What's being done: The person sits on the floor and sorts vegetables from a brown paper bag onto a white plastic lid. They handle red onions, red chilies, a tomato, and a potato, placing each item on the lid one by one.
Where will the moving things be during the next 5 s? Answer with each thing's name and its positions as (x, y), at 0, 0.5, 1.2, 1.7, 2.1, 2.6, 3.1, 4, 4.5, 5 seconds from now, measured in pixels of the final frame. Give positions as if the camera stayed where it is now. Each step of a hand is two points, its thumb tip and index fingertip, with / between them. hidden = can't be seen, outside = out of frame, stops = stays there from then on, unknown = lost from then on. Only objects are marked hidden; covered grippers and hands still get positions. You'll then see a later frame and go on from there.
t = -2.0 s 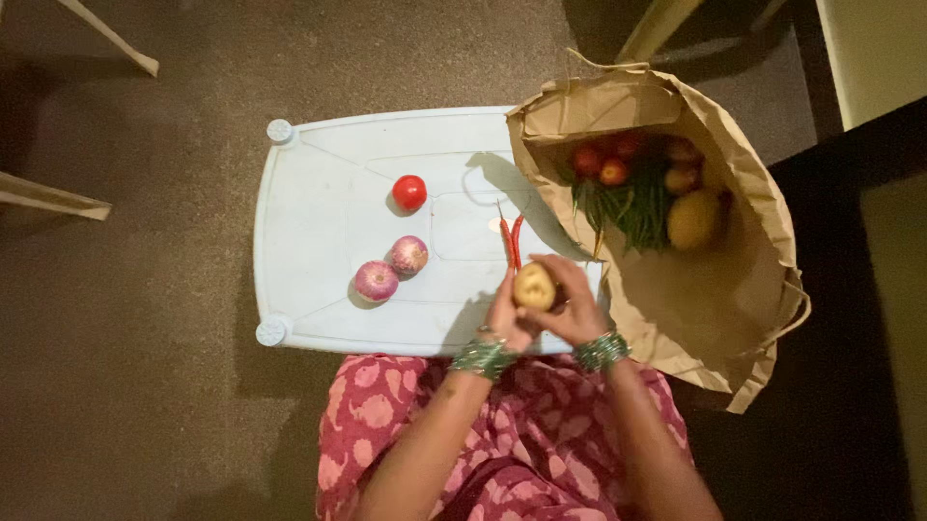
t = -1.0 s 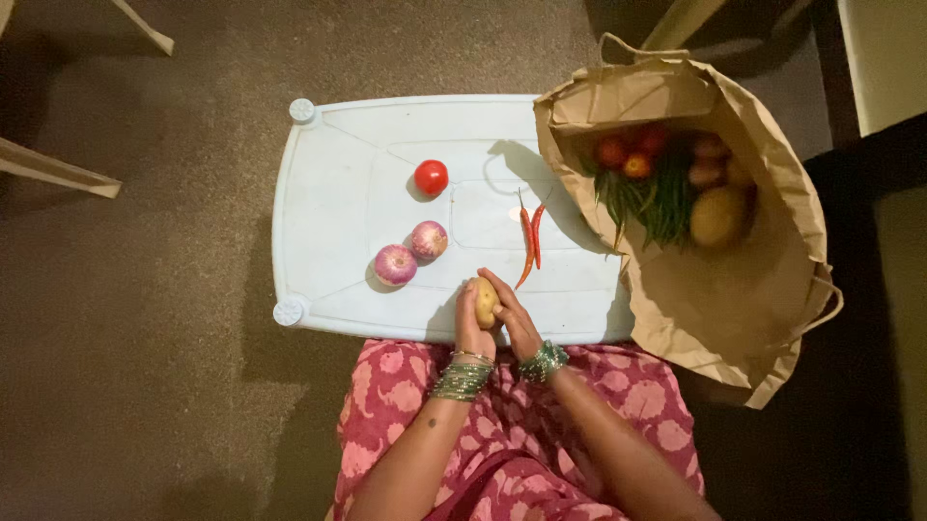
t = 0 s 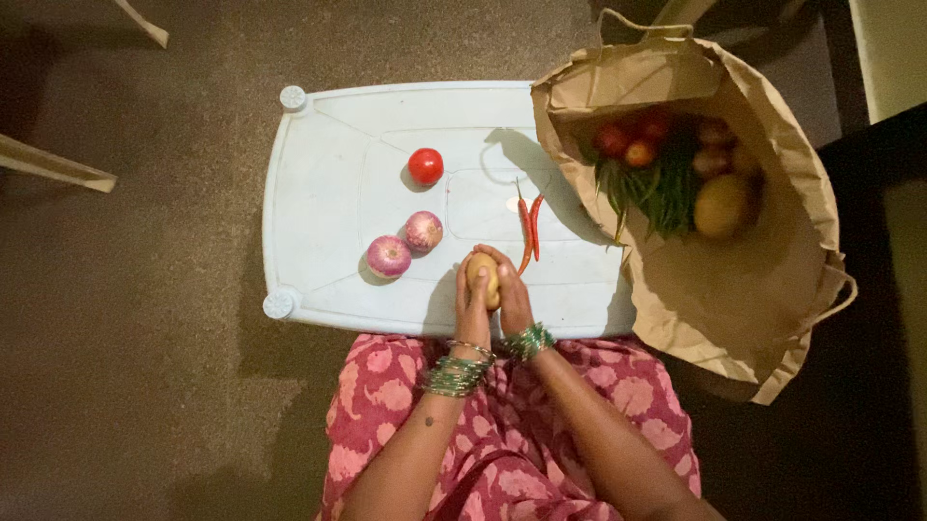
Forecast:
yellow-brown potato: (484, 281) (481, 278) (483, 274) (475, 272) (499, 278) (483, 268) (468, 264) stops
left hand: (480, 272)/(473, 254) (465, 268)/(474, 256) (467, 269)/(473, 258) (463, 266)/(466, 259) (505, 278)/(493, 257) (482, 270)/(474, 254) (458, 263)/(461, 246) (479, 265)/(470, 241) (469, 261)/(463, 238) (484, 267)/(467, 239)
right hand: (504, 267)/(481, 251) (485, 274)/(478, 253) (487, 266)/(475, 256) (480, 272)/(472, 251) (516, 254)/(492, 248) (499, 265)/(488, 240) (480, 278)/(480, 243) (494, 269)/(487, 241) (481, 285)/(480, 242) (477, 287)/(480, 239)

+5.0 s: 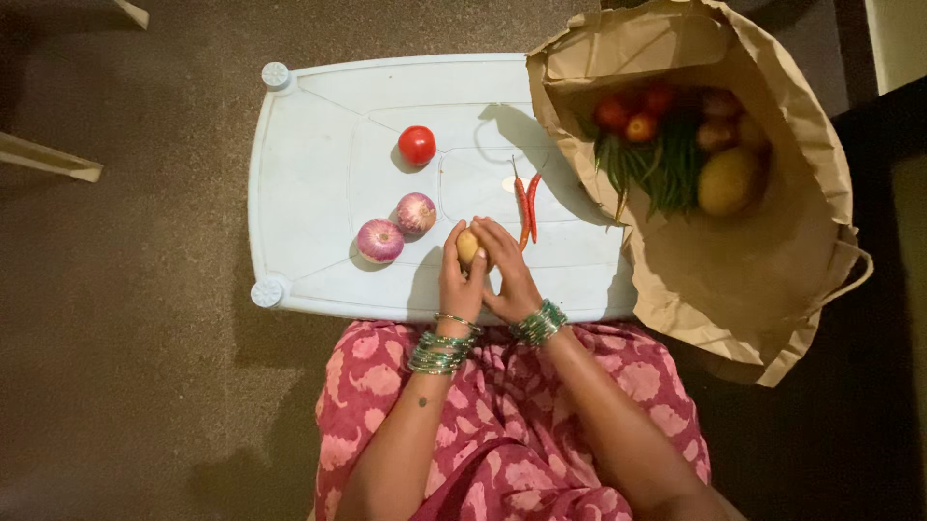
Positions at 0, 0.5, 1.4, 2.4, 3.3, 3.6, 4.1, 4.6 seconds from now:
yellow-brown potato: (468, 247) (480, 247) (478, 258) (481, 256) (481, 247) (467, 252) (498, 262) (495, 264)
left hand: (481, 252)/(464, 223) (492, 255)/(469, 224) (494, 264)/(473, 234) (495, 268)/(473, 232) (497, 253)/(466, 219) (457, 242)/(453, 223) (502, 255)/(493, 232) (499, 255)/(488, 233)
right hand: (474, 273)/(476, 223) (475, 273)/(486, 221) (471, 275)/(480, 229) (471, 284)/(473, 233) (470, 278)/(491, 213) (478, 281)/(477, 228) (517, 242)/(500, 230) (516, 244)/(498, 236)

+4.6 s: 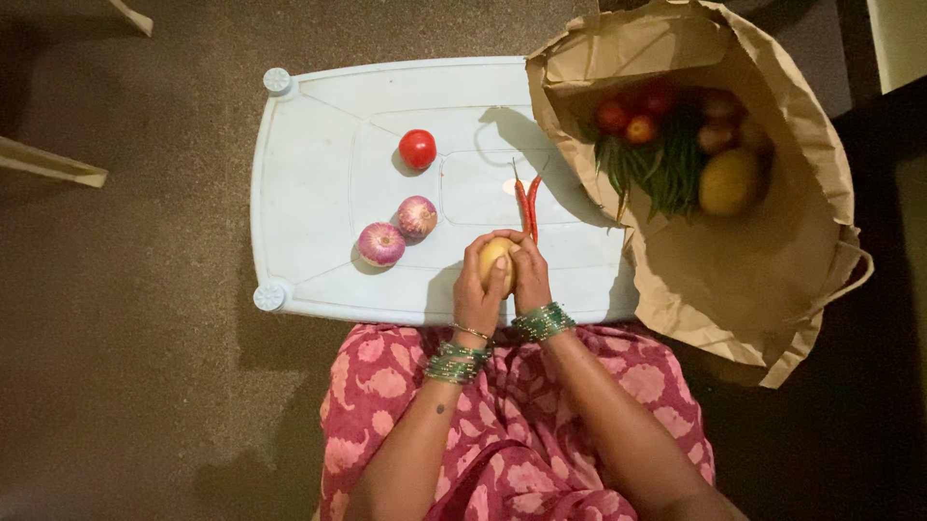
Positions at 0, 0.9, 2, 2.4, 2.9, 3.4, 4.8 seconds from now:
yellow-brown potato: (497, 266) (502, 276) (497, 284) (469, 274) (490, 271) (485, 271) (481, 269)
left hand: (500, 258)/(490, 236) (476, 254)/(506, 272) (500, 262)/(494, 258) (450, 252)/(477, 248) (474, 255)/(484, 246) (463, 256)/(480, 250) (451, 250)/(467, 243)
right hand: (518, 246)/(500, 238) (531, 241)/(501, 245) (509, 246)/(493, 254) (470, 276)/(465, 247) (501, 246)/(480, 240) (496, 248)/(477, 242) (476, 266)/(472, 241)

